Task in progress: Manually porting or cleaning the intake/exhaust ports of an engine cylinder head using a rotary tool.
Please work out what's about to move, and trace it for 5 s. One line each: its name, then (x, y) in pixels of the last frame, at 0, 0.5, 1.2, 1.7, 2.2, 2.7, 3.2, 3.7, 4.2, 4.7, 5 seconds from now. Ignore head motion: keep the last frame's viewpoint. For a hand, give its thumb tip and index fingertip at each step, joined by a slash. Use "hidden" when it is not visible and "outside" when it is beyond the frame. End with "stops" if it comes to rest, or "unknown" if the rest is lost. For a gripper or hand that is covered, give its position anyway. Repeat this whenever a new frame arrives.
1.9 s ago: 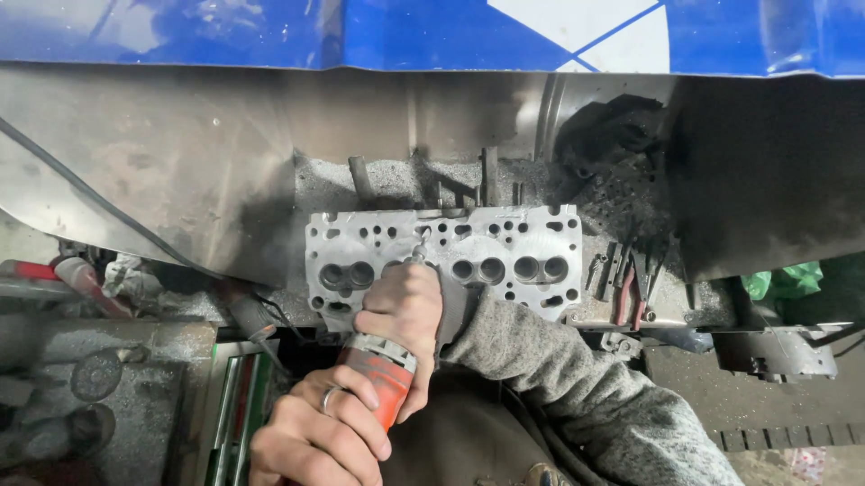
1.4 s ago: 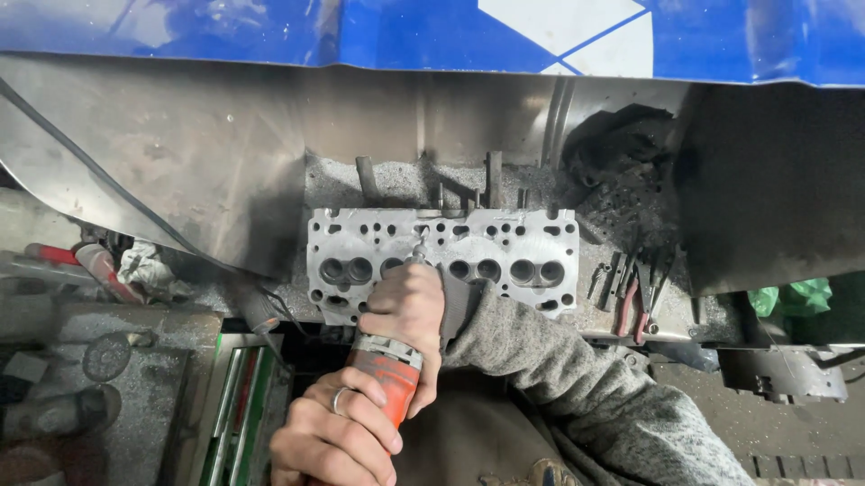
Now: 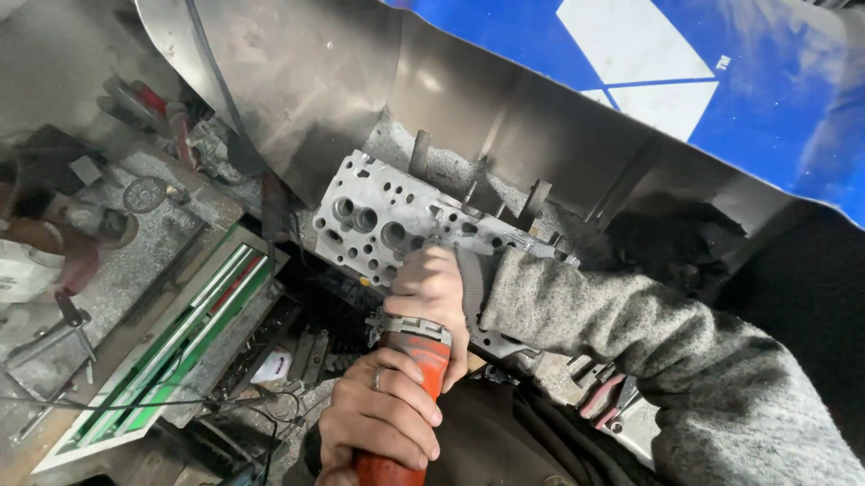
orange electric die grinder: (414, 351) (405, 353) (395, 343) (402, 340) (407, 349) (403, 348) (404, 336) (390, 311) (378, 286) (375, 274) (388, 272)
left hand: outside/(416, 461) outside/(408, 464) (321, 465)/(387, 447) (337, 463)/(395, 441) outside/(412, 458) outside/(407, 460) (328, 460)/(392, 446) (282, 399)/(350, 410) (253, 335)/(307, 369) (290, 335)/(298, 347) (297, 315)/(305, 338)
right hand: (443, 383)/(412, 309) (446, 376)/(413, 303) (418, 379)/(392, 300) (422, 379)/(403, 303) (443, 369)/(416, 302) (429, 379)/(402, 308) (421, 375)/(403, 299) (396, 358)/(397, 280) (373, 341)/(391, 266) (353, 329)/(385, 254) (360, 331)/(392, 251)

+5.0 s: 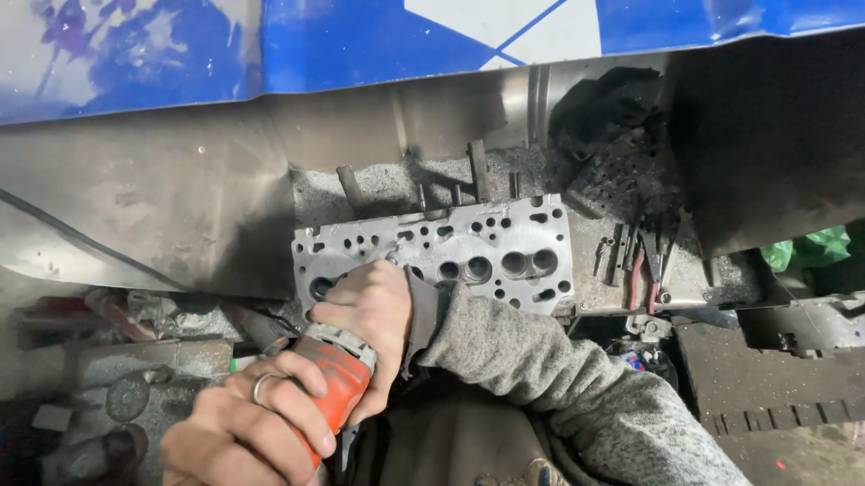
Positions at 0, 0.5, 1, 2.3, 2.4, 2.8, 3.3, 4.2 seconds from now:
orange electric die grinder: (331, 362) (335, 355) (338, 353) (329, 342) (331, 343) (346, 337) (358, 322) (357, 316)
left hand: outside (250, 473)/(257, 474) (256, 466)/(263, 473) (291, 444)/(264, 455) (293, 439)/(271, 453) (314, 423)/(310, 447) (332, 431)/(325, 431) (350, 419)/(330, 420)
right hand: (350, 415)/(333, 328) (347, 420)/(335, 321) (356, 416)/(340, 319) (340, 412)/(333, 309) (342, 413)/(337, 310) (355, 411)/(350, 306) (359, 415)/(338, 289) (341, 406)/(336, 291)

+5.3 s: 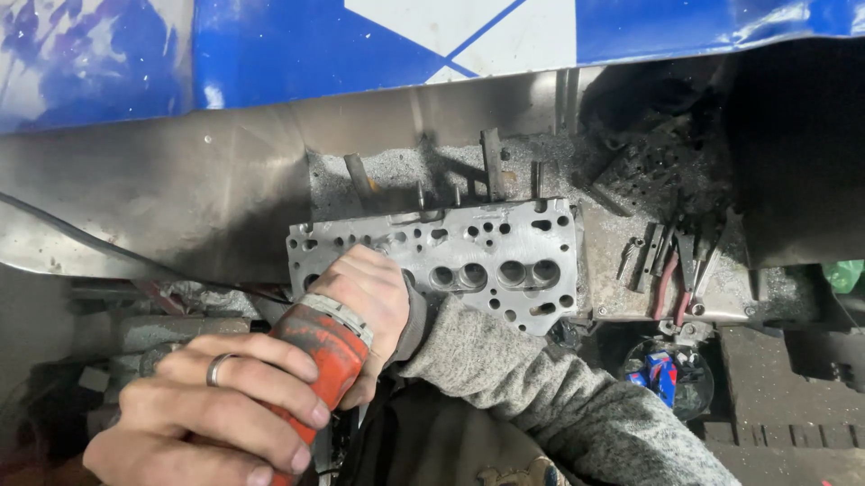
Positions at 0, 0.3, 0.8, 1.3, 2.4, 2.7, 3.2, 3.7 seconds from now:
orange electric die grinder: (322, 340) (316, 377) (293, 380) (250, 343) (253, 314) (256, 305) (254, 308) (266, 350)
left hand: (271, 485)/(259, 466) (284, 475)/outside outside (94, 474)/(151, 457) (37, 430)/(146, 400) (25, 407)/(146, 383) (24, 411)/(151, 395) (146, 467)/(195, 460)
right hand: (341, 414)/(315, 298) (333, 441)/(305, 332) (320, 428)/(301, 334) (282, 393)/(276, 303) (271, 358)/(290, 270) (268, 351)/(292, 260) (269, 358)/(289, 265) (288, 395)/(281, 306)

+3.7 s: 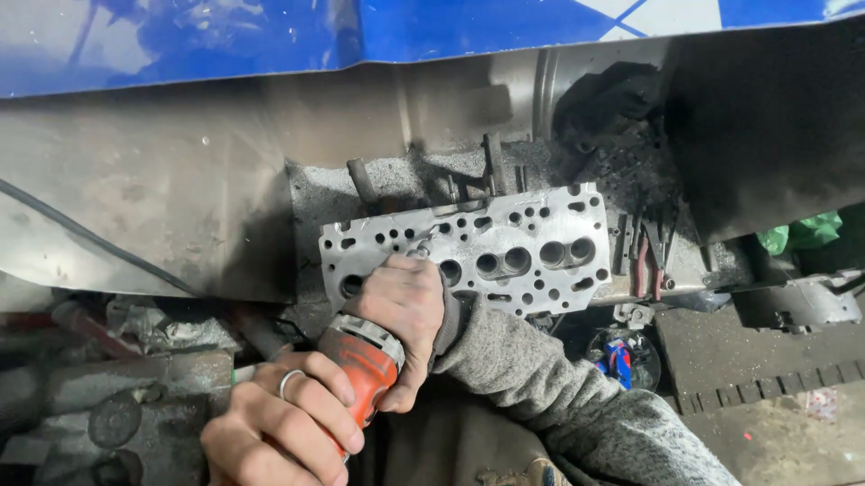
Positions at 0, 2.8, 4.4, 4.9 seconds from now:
orange electric die grinder: (358, 355) (472, 366) (442, 439) (402, 430)
left hand: outside/(312, 483) (545, 446)/(505, 471) unknown
right hand: (375, 405)/(354, 312) (442, 385)/(421, 335) outside/(423, 385) (434, 470)/(395, 387)

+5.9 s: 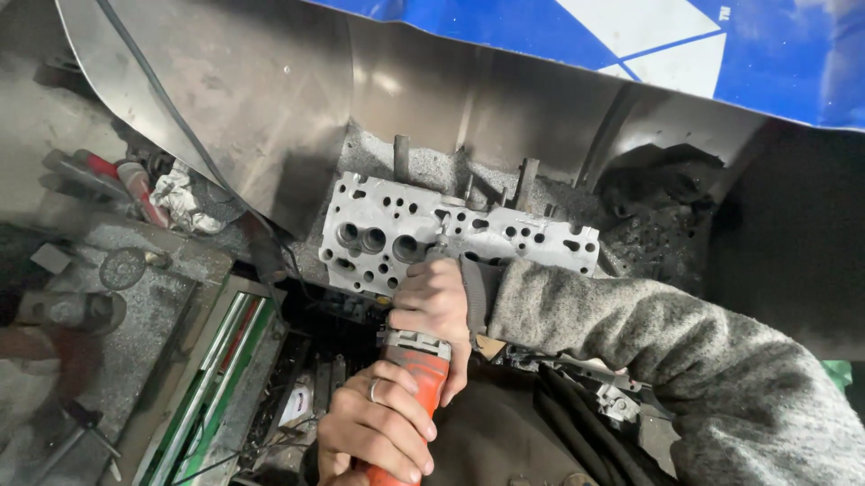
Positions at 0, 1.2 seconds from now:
orange electric die grinder: (415, 364) (329, 302)
left hand: (373, 481)/(409, 476) (216, 366)/(265, 389)
right hand: (442, 398)/(411, 325) (341, 352)/(349, 273)

